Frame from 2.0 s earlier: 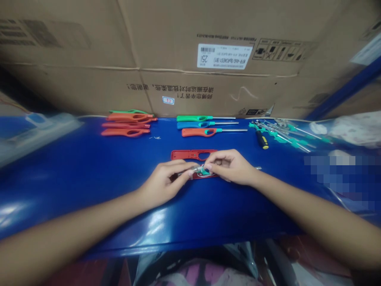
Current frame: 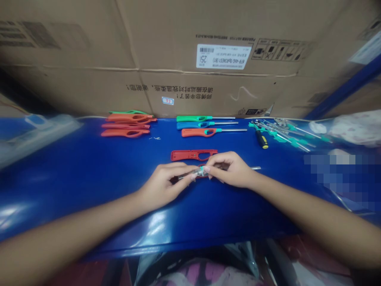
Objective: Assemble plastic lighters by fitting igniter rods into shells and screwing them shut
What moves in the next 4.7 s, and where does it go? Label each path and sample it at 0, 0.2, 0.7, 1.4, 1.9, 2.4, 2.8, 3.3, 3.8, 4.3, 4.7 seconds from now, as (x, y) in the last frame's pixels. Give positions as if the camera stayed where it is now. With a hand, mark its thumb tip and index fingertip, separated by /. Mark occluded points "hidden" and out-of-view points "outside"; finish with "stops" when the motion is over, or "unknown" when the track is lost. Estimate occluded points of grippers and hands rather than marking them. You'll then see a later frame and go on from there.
left hand: (195, 177)/(203, 171) (195, 177)/(202, 170) (195, 177)/(202, 170) (195, 178)/(202, 172) (190, 175)/(198, 171) (188, 174)/(193, 168) (190, 173)/(193, 170) (189, 174)/(193, 172) (189, 173)/(190, 173) (184, 170)/(188, 171) (185, 171)/(189, 171)
right hand: (202, 171)/(206, 175) (202, 170)/(207, 175) (203, 171)/(204, 174) (204, 172)/(206, 177) (211, 168)/(206, 166) (210, 176)/(200, 166) (209, 178)/(197, 168) (209, 187)/(194, 171) (210, 192)/(194, 172) (212, 169)/(208, 169) (210, 170)/(209, 169)

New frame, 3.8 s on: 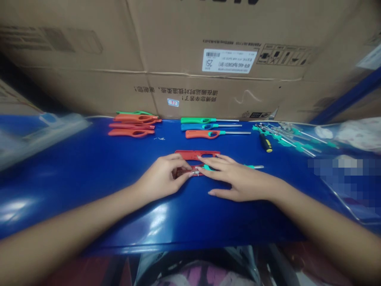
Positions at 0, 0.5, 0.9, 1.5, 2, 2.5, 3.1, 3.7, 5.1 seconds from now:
red lighter shell cover: (197, 155) (197, 155) (197, 155) (197, 155) (197, 155) (208, 148) (203, 162) (203, 168) (203, 169)
left hand: (193, 173)/(193, 173) (188, 171)/(192, 171) (189, 171)/(192, 172) (189, 171)/(193, 172) (190, 171)/(193, 171) (189, 169)/(196, 164) (195, 172)/(197, 157) (194, 174)/(198, 164) (194, 177)/(199, 165)
right hand: (213, 193)/(198, 173) (215, 170)/(212, 170) (213, 172)/(212, 170) (215, 170)/(212, 171) (217, 168)/(209, 169) (219, 155)/(220, 155) (213, 167)/(208, 155) (213, 174)/(209, 164) (215, 175)/(211, 166)

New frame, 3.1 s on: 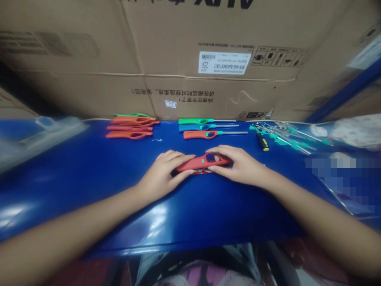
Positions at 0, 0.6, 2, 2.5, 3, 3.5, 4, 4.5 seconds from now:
red lighter shell cover: (201, 163) (201, 168) (201, 169) (201, 170) (201, 169) (201, 172) (201, 172) (200, 167)
left hand: (193, 172)/(195, 158) (192, 175)/(196, 165) (193, 178)/(197, 166) (192, 179)/(198, 166) (193, 178)/(198, 165) (192, 179)/(195, 167) (192, 180)/(195, 170) (191, 175)/(195, 164)
right hand: (211, 167)/(206, 155) (212, 174)/(207, 164) (213, 175)/(209, 166) (212, 175)/(208, 166) (213, 175)/(208, 166) (213, 177)/(211, 167) (210, 181)/(211, 168) (212, 172)/(209, 168)

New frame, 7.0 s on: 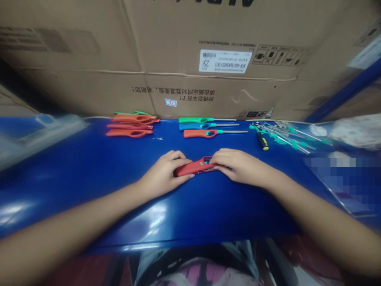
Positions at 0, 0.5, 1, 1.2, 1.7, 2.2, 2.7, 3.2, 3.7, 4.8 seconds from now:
red lighter shell base: (199, 172) (200, 172) (198, 171) (198, 171) (198, 169) (197, 166) (199, 168) (197, 170) (186, 157) (190, 167)
igniter rod with teal trigger: hidden hidden hidden hidden (205, 163) hidden hidden hidden (218, 151) (219, 161)
red lighter shell cover: (197, 166) (197, 166) (197, 166) (197, 166) (198, 166) (197, 163) (199, 164) (197, 167) (186, 155) (190, 165)
left hand: (193, 175)/(195, 165) (193, 175)/(195, 166) (193, 174)/(196, 163) (192, 174)/(195, 164) (191, 175)/(191, 164) (190, 171)/(190, 168) (191, 161)/(195, 164) (195, 172)/(198, 169) (185, 153)/(182, 160) (189, 164)/(183, 176)
right hand: (215, 167)/(211, 169) (214, 168)/(212, 169) (215, 169)/(211, 166) (213, 168)/(212, 167) (215, 169)/(209, 165) (215, 163)/(214, 163) (206, 172)/(200, 163) (213, 172)/(210, 164) (235, 150)/(235, 150) (223, 163)/(217, 161)

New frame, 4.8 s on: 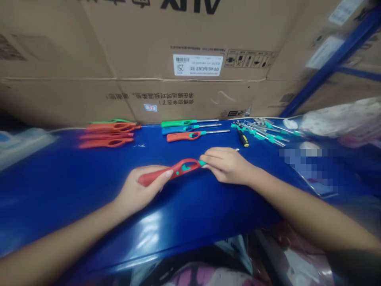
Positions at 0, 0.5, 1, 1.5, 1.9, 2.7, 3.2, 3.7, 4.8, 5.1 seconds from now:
red lighter shell base: (173, 173) (185, 171) (184, 173) (185, 179) (183, 184) (192, 183) (194, 181) (194, 181) stops
igniter rod with teal trigger: (202, 164) (211, 160) (213, 163) hidden hidden (215, 170) (215, 169) stops
red lighter shell cover: (173, 171) (185, 169) (184, 170) (185, 176) (183, 181) (192, 180) (194, 178) (193, 178) stops
black and yellow screwdriver: (243, 139) (243, 139) (243, 131) (171, 148) (134, 154) (201, 144) (201, 148) (202, 149) (180, 153) (179, 159)
small silver screw: hidden hidden hidden hidden (118, 152) (178, 170) (177, 176) (177, 179) (169, 183) (168, 189)
left hand: (171, 171)/(166, 183) (178, 178)/(181, 167) (175, 179)/(180, 169) (176, 187)/(183, 175) (177, 192)/(186, 178) (183, 187)/(183, 172) (178, 180)/(182, 179) (179, 184)/(183, 184) (183, 193)/(187, 173) (182, 194)/(189, 178)
right hand: (206, 165)/(200, 164) (211, 164)/(213, 163) (241, 137)/(244, 131) (177, 152)/(171, 143) (143, 159)/(137, 150) (211, 124)/(209, 134) (210, 131)/(207, 139) (212, 131)/(208, 139) (181, 169)/(183, 134) (181, 170)/(185, 135)

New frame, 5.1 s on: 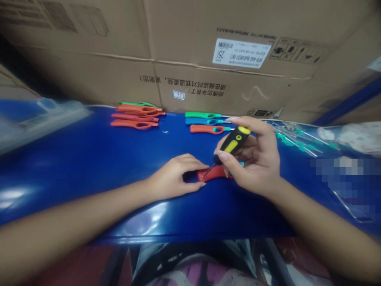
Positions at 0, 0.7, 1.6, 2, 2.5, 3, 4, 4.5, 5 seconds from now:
black and yellow screwdriver: (231, 145) (234, 141) (228, 151) (222, 147) (229, 148) (236, 141) (251, 138) (253, 137) (249, 141)
left hand: (205, 184)/(213, 171) (204, 181)/(205, 176) (203, 182)/(208, 170) (202, 185)/(209, 170) (202, 185)/(210, 166) (204, 185)/(211, 168) (205, 174)/(206, 174) stops
right hand: (218, 159)/(231, 123) (219, 153)/(234, 118) (216, 165)/(227, 130) (217, 161)/(217, 127) (217, 155)/(220, 133) (222, 145)/(229, 122) (239, 135)/(251, 115) (241, 135)/(253, 116) (224, 151)/(252, 118)

